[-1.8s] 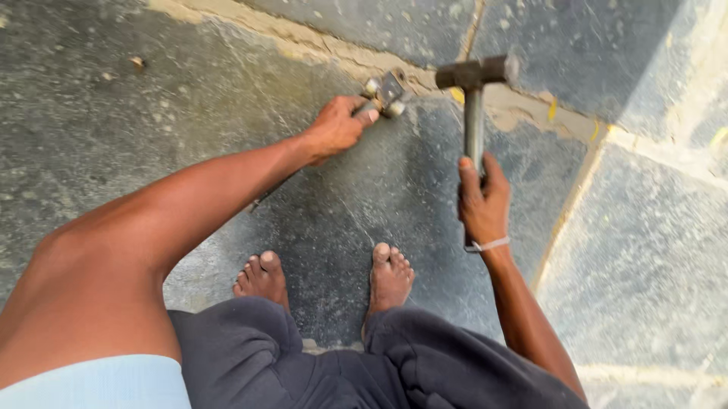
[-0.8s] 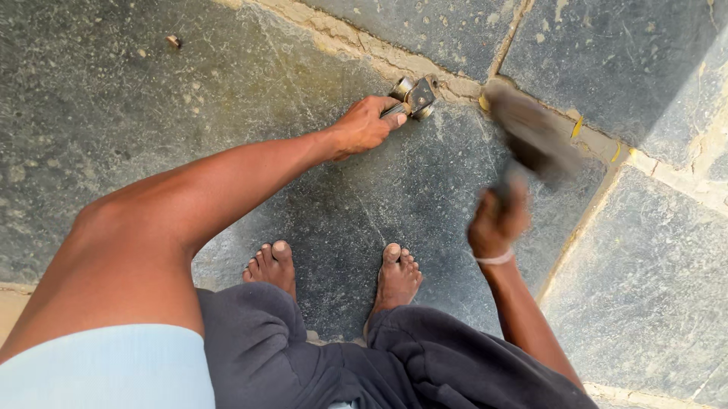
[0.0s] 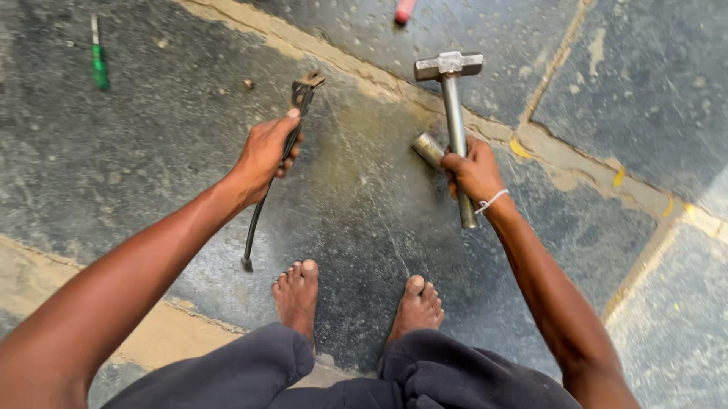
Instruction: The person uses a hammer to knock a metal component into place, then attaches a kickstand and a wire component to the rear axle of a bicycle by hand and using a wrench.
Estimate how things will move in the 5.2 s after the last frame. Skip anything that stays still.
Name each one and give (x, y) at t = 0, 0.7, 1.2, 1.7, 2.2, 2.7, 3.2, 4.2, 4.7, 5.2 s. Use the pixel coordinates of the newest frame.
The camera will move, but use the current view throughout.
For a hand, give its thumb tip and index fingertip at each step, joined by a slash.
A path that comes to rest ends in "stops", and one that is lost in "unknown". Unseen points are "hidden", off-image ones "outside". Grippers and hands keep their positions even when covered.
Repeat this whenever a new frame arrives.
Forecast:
steel hammer: (454, 116) (359, 56) stops
black bicycle kickstand: (281, 157) (202, 191) (164, 14) outside outside hidden hidden hidden hidden hidden
cylindrical metal socket: (429, 150) (410, 189) (429, 83) outside stops
left hand: (295, 114)/(300, 140) (169, 133)/(204, 169) outside outside outside unknown
right hand: (440, 161)/(448, 161) (407, 209)/(400, 186) outside outside outside unknown

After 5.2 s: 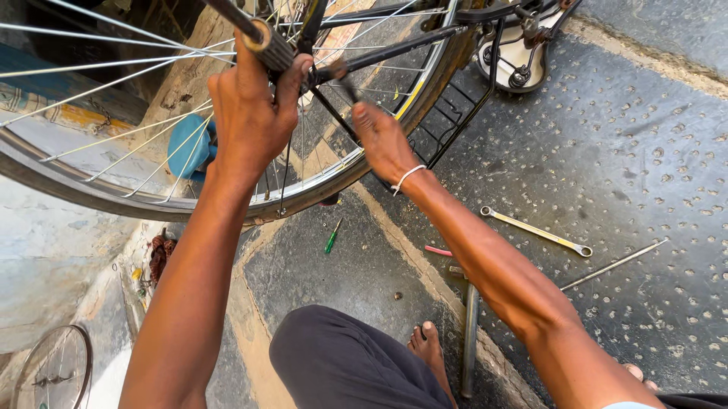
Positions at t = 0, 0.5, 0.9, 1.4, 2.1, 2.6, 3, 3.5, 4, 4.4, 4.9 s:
black bicycle kickstand: (257, 34) (264, 45) (255, 47) (263, 52) (271, 49) (268, 50) (264, 44) (275, 47) (262, 35) stops
black rack strut with eyelet: (366, 123) (351, 145) (351, 143) (350, 143) (362, 141) (358, 143) (355, 133) (367, 145) (366, 157) (300, 164) (300, 164)
left hand: (308, 56)/(264, 24) (312, 63)/(261, 21) (308, 65)/(248, 15) (314, 62)/(266, 25) (317, 63)/(276, 38) (310, 69)/(277, 55) (314, 64)/(283, 54) (311, 79)/(245, 57) (310, 73)/(256, 55) (300, 204)/(281, 197) (334, 227)/(323, 218)
right hand: (357, 121)/(353, 131) (338, 135)/(343, 149) (336, 136)/(344, 149) (337, 130)/(344, 57) (331, 133)/(342, 74) (325, 133)/(351, 134) (326, 124)/(345, 143) (323, 116)/(349, 55) (319, 110)/(339, 56) (328, 114)/(335, 56) (388, 253)/(379, 219)

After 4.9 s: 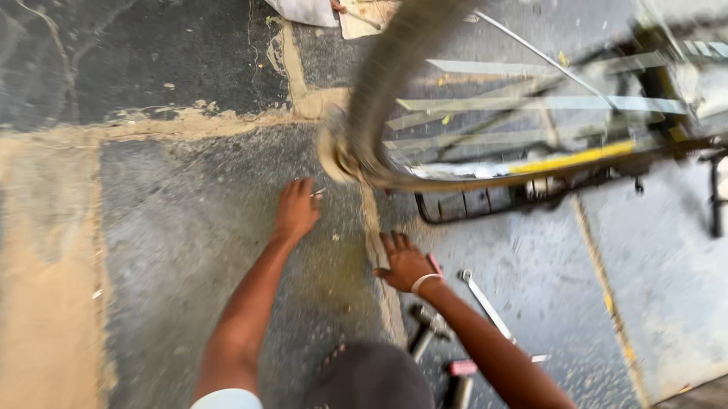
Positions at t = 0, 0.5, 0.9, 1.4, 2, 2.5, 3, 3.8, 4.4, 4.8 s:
black rack strut with eyelet: (690, 250) (690, 250) (690, 250) (690, 250) (690, 250) (690, 250) (690, 250) (690, 250) (633, 192) (615, 185)
small axle nut: hidden (417, 114) (417, 114) (417, 114) (417, 114) (436, 140) (374, 219) outside outside outside
left hand: (317, 198)/(310, 180) (380, 106)/(382, 89) (389, 93)/(388, 90) (432, 123)/(433, 115) (411, 155)/(423, 143) (447, 161)/(443, 163) (382, 211)/(387, 211) (667, 290)/(657, 272) (653, 206)/(604, 161) (651, 183)/(627, 158)
right hand: (378, 268)/(388, 229) (375, 260)/(375, 215) (379, 266)/(380, 220) (377, 266)/(379, 217) (366, 262)/(371, 216) (381, 275)/(376, 234) (393, 226)/(401, 215) (680, 304)/(681, 275) outside outside

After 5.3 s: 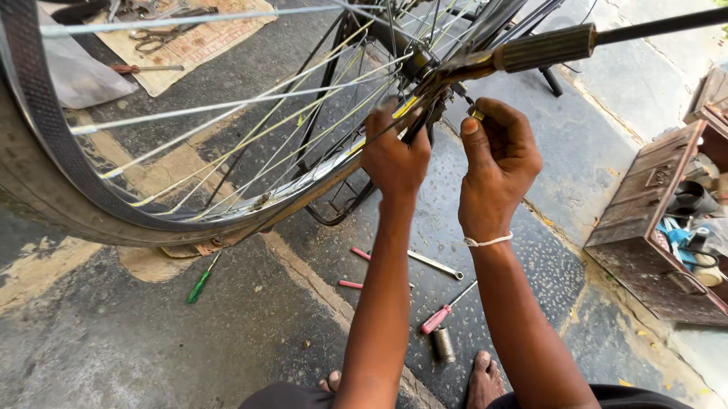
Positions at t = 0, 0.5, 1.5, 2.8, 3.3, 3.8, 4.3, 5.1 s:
double-ended ring wrench: (424, 260) (424, 260) (424, 260) (446, 199) (558, 39) (412, 161) (573, 17) (567, 18)
black rack strut with eyelet: (409, 134) (407, 138) (406, 132) (398, 147) (393, 162) stops
small axle nut: (475, 114) (448, 103) (446, 88) hidden hidden hidden hidden hidden
left hand: (417, 111)/(390, 97) (412, 122)/(385, 101) (402, 122)/(382, 103) (424, 138)/(394, 128) (442, 133)/(397, 123) (456, 107)/(413, 44) (464, 99)/(418, 48) (297, 261)/(257, 248)
right hand: (466, 118)/(480, 104) (440, 105)/(455, 93) (451, 89)/(445, 100) (442, 210)/(443, 193) (524, 82)/(512, 68) (408, 206)/(398, 190) (518, 90)/(509, 74) (516, 82)/(501, 63)

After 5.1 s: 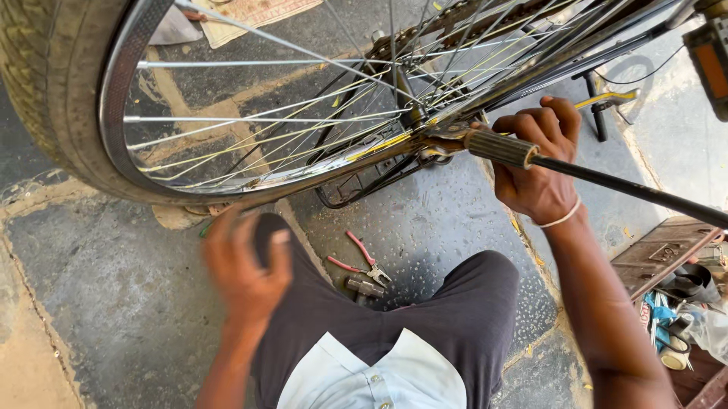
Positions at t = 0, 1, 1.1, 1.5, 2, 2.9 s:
black bicycle kickstand: (531, 157) (564, 162) (557, 156) (503, 164) (520, 170) (520, 170)
double-ended ring wrench: (532, 123) (418, 226) (405, 244) (392, 238) (407, 230) (530, 129)
left hand: (277, 242)/(248, 225) (531, 148)/(509, 139) (549, 118)/(512, 144) (510, 124)/(476, 151) (350, 178)/(347, 162) (265, 334)/(239, 326)
right hand: (491, 153)/(478, 137) (426, 237)/(420, 228) (414, 247)/(409, 243) (407, 246)/(401, 235) (424, 235)/(420, 226) (499, 146)/(493, 131)

